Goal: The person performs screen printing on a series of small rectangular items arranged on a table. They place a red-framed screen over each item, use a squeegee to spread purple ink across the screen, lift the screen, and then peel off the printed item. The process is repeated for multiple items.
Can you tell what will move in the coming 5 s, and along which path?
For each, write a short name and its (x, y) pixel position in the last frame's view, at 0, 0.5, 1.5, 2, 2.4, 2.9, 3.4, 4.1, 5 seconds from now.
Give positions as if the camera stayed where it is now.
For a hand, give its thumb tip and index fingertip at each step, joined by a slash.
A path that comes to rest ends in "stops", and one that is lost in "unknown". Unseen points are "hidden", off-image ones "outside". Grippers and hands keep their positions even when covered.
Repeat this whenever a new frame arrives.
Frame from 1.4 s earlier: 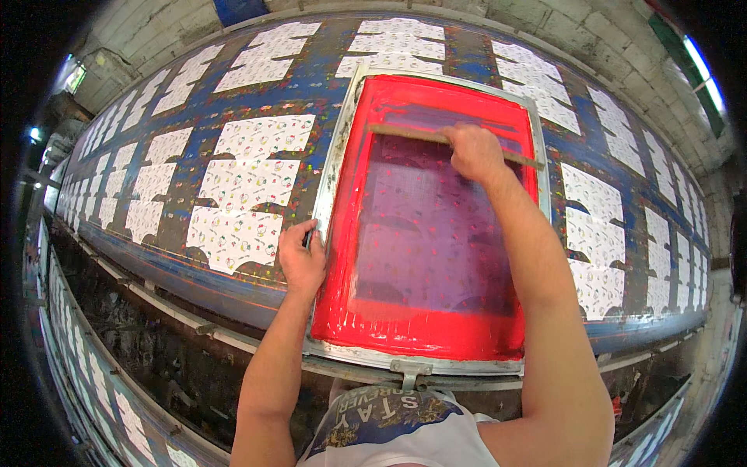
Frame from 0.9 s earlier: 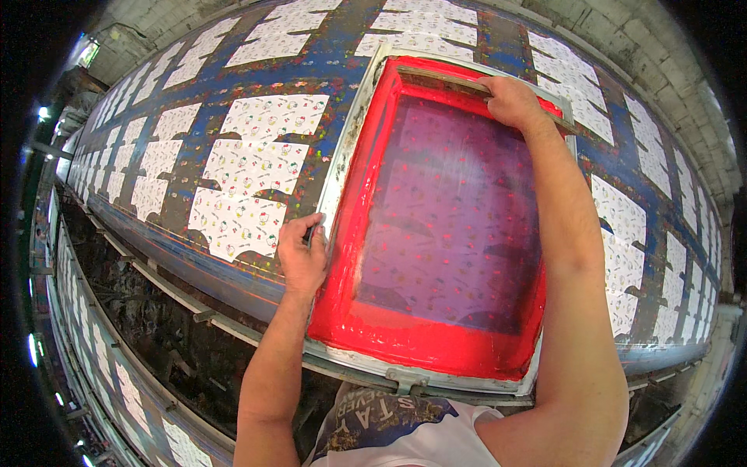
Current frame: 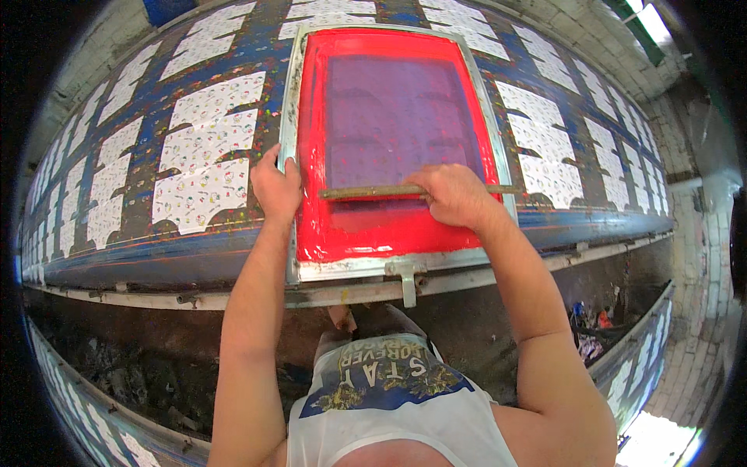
red printing screen with metal frame: (394, 138) (394, 138) (401, 135) (424, 128) (496, 129) (543, 145) stops
paint-stained wooden squeegee: (420, 190) (413, 255) (412, 262) (412, 262) (412, 262) (412, 262) (412, 262) (564, 227) (557, 178)
left hand: (289, 160)/(279, 146) (295, 163)/(282, 145) (275, 182)/(263, 162) (274, 166)/(265, 153) (366, 148)/(360, 134) (465, 162)/(464, 154) (470, 163)/(470, 157) (486, 167)/(485, 162) (484, 164)/(483, 155)
right hand: (432, 196)/(410, 183) (433, 274)/(411, 253) (497, 224)/(498, 204) (520, 210)/(520, 194) (567, 201)/(565, 187) (591, 210)/(589, 203) (594, 215)/(593, 203) (588, 234)/(583, 221) (568, 185)/(560, 170)

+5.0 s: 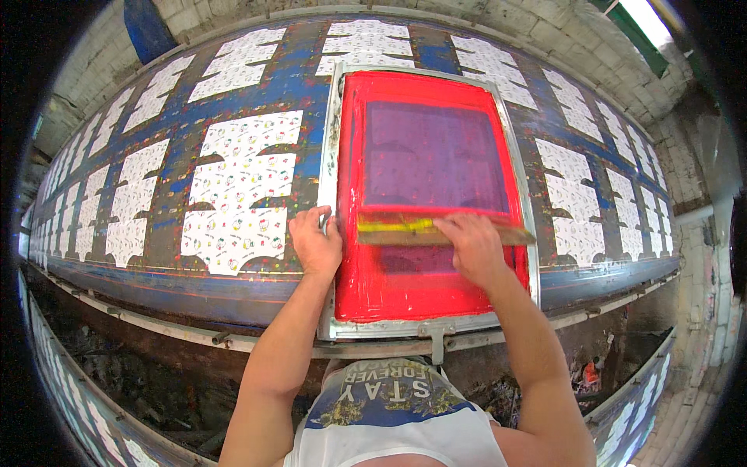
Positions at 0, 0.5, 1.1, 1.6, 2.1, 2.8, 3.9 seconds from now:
paint-stained wooden squeegee: (446, 231) (434, 111) (432, 102) (445, 238) (445, 325) (435, 330) (406, 385)
left hand: (331, 220)/(326, 210) (326, 226)/(320, 215) (331, 223)/(323, 211) (324, 214)/(302, 195) (314, 282)/(310, 275) (236, 368)/(229, 366) (178, 431)/(172, 427)
right hand: (458, 242)/(440, 222) (437, 115)/(423, 105) (446, 108)/(433, 104) (467, 235)/(445, 226) (467, 322)/(455, 303) (454, 344)/(447, 312) (280, 364)/(268, 360)

